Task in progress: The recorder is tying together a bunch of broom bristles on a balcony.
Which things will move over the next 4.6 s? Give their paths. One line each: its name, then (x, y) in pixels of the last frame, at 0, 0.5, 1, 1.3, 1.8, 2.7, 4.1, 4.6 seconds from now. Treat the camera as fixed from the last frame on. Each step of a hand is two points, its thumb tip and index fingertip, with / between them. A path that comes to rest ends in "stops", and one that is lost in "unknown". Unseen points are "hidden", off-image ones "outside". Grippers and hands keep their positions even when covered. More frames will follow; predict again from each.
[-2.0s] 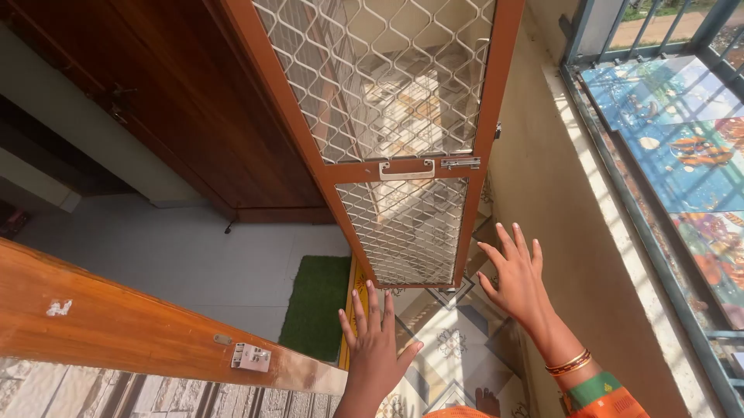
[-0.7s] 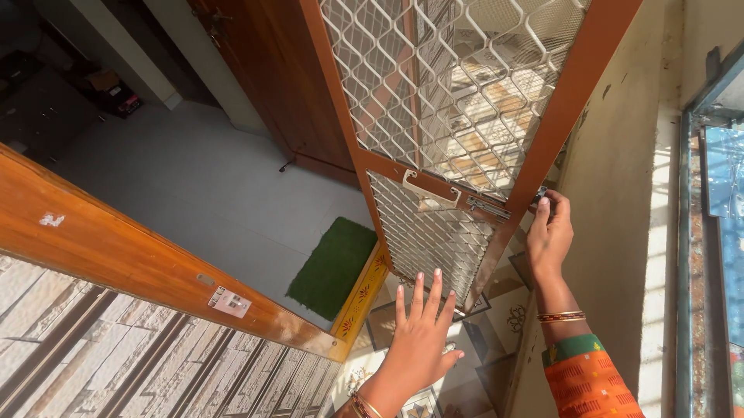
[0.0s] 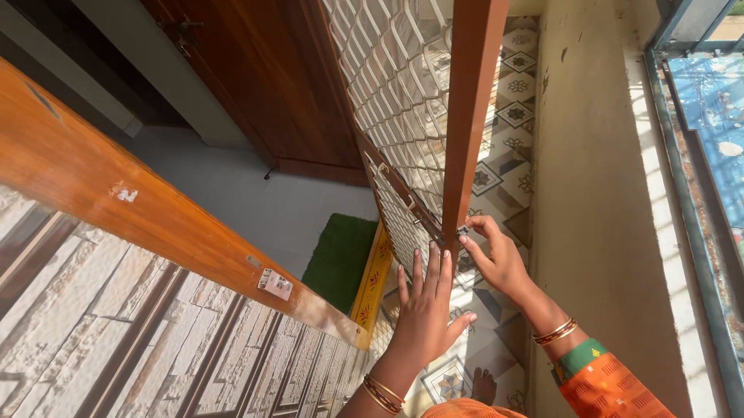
brown-framed mesh screen door: (416, 151) (363, 125) (337, 143) (337, 151) (347, 150) (339, 153) hidden hidden
left hand: (475, 318)/(444, 254) (433, 282)/(386, 247) (402, 288)/(359, 262) (392, 294)/(351, 271) (397, 298)/(352, 277) (392, 314)/(346, 300) outside outside
right hand: (464, 239)/(467, 225) (405, 264)/(392, 238) (371, 273)/(350, 246) (358, 276)/(339, 246) (358, 278)/(334, 239) (369, 299)/(340, 270) outside outside

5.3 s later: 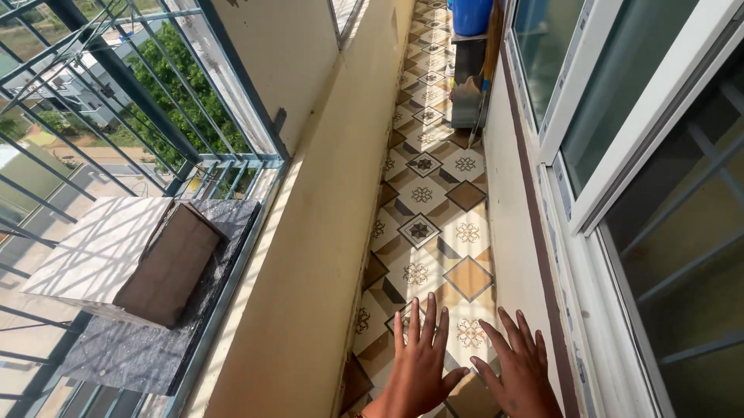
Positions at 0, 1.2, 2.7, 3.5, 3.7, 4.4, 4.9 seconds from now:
left hand: (467, 370)/(440, 311) (419, 248)/(393, 216) (437, 109)/(416, 90) (429, 85)/(408, 69) (435, 76)/(417, 58) (441, 71)/(430, 56) (436, 58)/(427, 44)
right hand: (476, 359)/(483, 320) (455, 233)/(455, 211) (460, 116)/(460, 103) (440, 71)/(438, 56) (444, 67)/(442, 56) (454, 60)/(460, 52) (460, 56)/(469, 49)

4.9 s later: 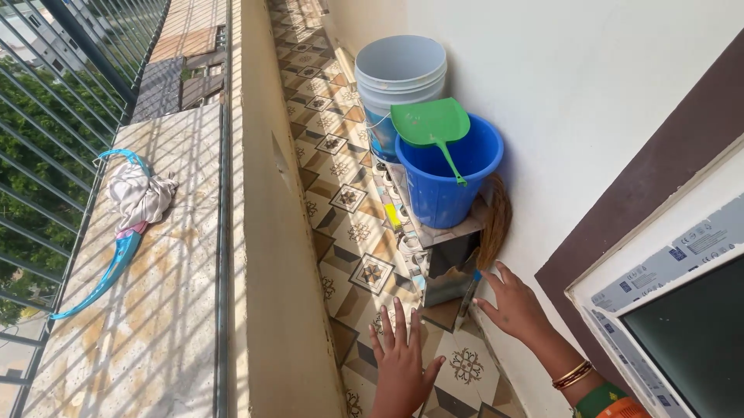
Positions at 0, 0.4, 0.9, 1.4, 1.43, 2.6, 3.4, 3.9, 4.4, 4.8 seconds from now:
grass broom with blue-banded handle: (491, 240) (491, 240) (491, 240) (481, 223) (480, 224) (448, 292) (414, 280) (402, 284) (433, 262) (434, 254)
left hand: (443, 358)/(412, 312) (446, 320)/(417, 279) (434, 298)/(407, 261) (439, 293)/(418, 257) (439, 293)/(419, 257) (458, 306)/(432, 268) (421, 284)/(410, 271) (388, 263)/(379, 278) (438, 246)/(421, 257) (392, 284)/(365, 261)
right hand: (477, 300)/(485, 269) (480, 262)/(489, 236) (490, 232)/(504, 210) (473, 210)/(482, 192) (473, 211)/(481, 192) (447, 286)/(440, 268) (428, 291)/(410, 265) (438, 278)/(429, 238) (434, 292)/(436, 271) (432, 279)/(436, 272)

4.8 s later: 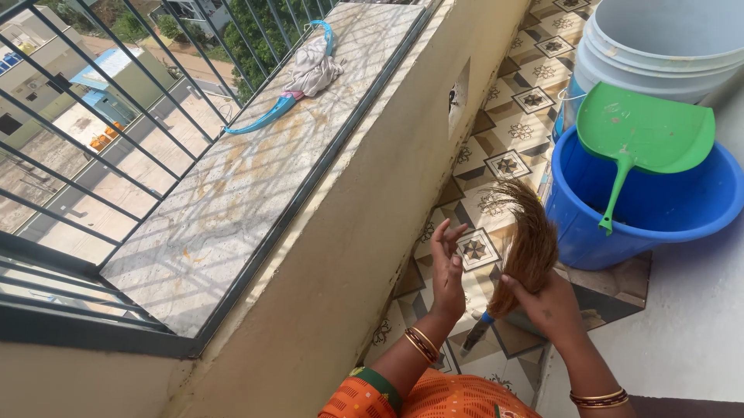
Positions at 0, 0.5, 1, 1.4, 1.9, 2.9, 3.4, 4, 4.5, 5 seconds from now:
grass broom with blue-banded handle: (527, 261) (523, 259) (467, 232) (434, 203) (483, 223) (503, 270) (501, 275) (492, 293) (491, 299) (491, 314)
left hand: (459, 254)/(448, 221) (510, 325)/(491, 293) (483, 273)/(480, 262) (453, 227)/(462, 231) (495, 253)/(494, 247) (505, 256)/(514, 260) (504, 264)/(507, 266) (495, 276)/(502, 274) (496, 282)/(497, 280) (499, 285)/(500, 276)
right hand: (504, 278)/(514, 275) (506, 274)/(518, 270) (492, 269)/(520, 231) (480, 317)/(489, 281) (482, 300)/(488, 278) (495, 293)/(505, 256) (494, 289)/(498, 264) (490, 292)/(490, 271) (490, 298)/(489, 282) (492, 296)/(491, 285)

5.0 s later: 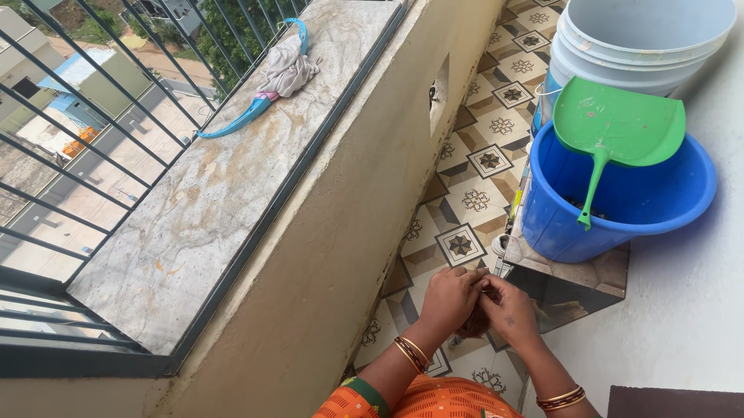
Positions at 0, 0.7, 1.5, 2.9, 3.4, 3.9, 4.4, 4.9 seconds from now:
grass broom with blue-banded handle: (478, 311) (477, 309) (484, 317) (480, 324) (485, 326) (481, 315) (485, 323) (483, 325)
left hand: (486, 282)/(486, 272) (482, 278)/(485, 269) (485, 301)/(481, 281) (481, 294)/(478, 286) (492, 300)/(500, 292) (467, 282)/(471, 262) (484, 301)/(479, 286) (478, 299)/(479, 285)
right hand: (479, 292)/(478, 280) (476, 286)/(476, 274) (487, 280)/(483, 278) (482, 306)/(482, 279) (485, 300)/(486, 295) (486, 289)/(485, 287) (482, 293)/(481, 287) (481, 290)/(482, 281)

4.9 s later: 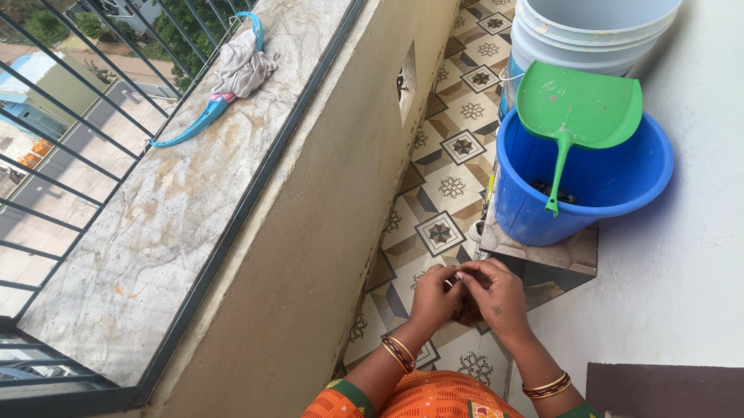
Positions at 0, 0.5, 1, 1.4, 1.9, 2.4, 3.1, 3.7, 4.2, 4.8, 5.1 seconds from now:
left hand: (461, 284)/(461, 269) (461, 282)/(456, 275) (457, 277)/(454, 270) (455, 275)/(451, 272) (459, 279)/(457, 275) (464, 279)/(465, 270) (449, 273)/(450, 265) (462, 289)/(458, 276) (460, 287)/(454, 281) stops
right hand: (462, 274)/(463, 265) (467, 267)/(466, 261) (471, 266)/(469, 261) (479, 259)/(475, 253) (455, 294)/(455, 269) (460, 284)/(461, 273) (470, 273)/(468, 268) (457, 282)/(455, 276) (456, 283)/(455, 277) (457, 277)/(455, 269) (457, 277)/(454, 268)

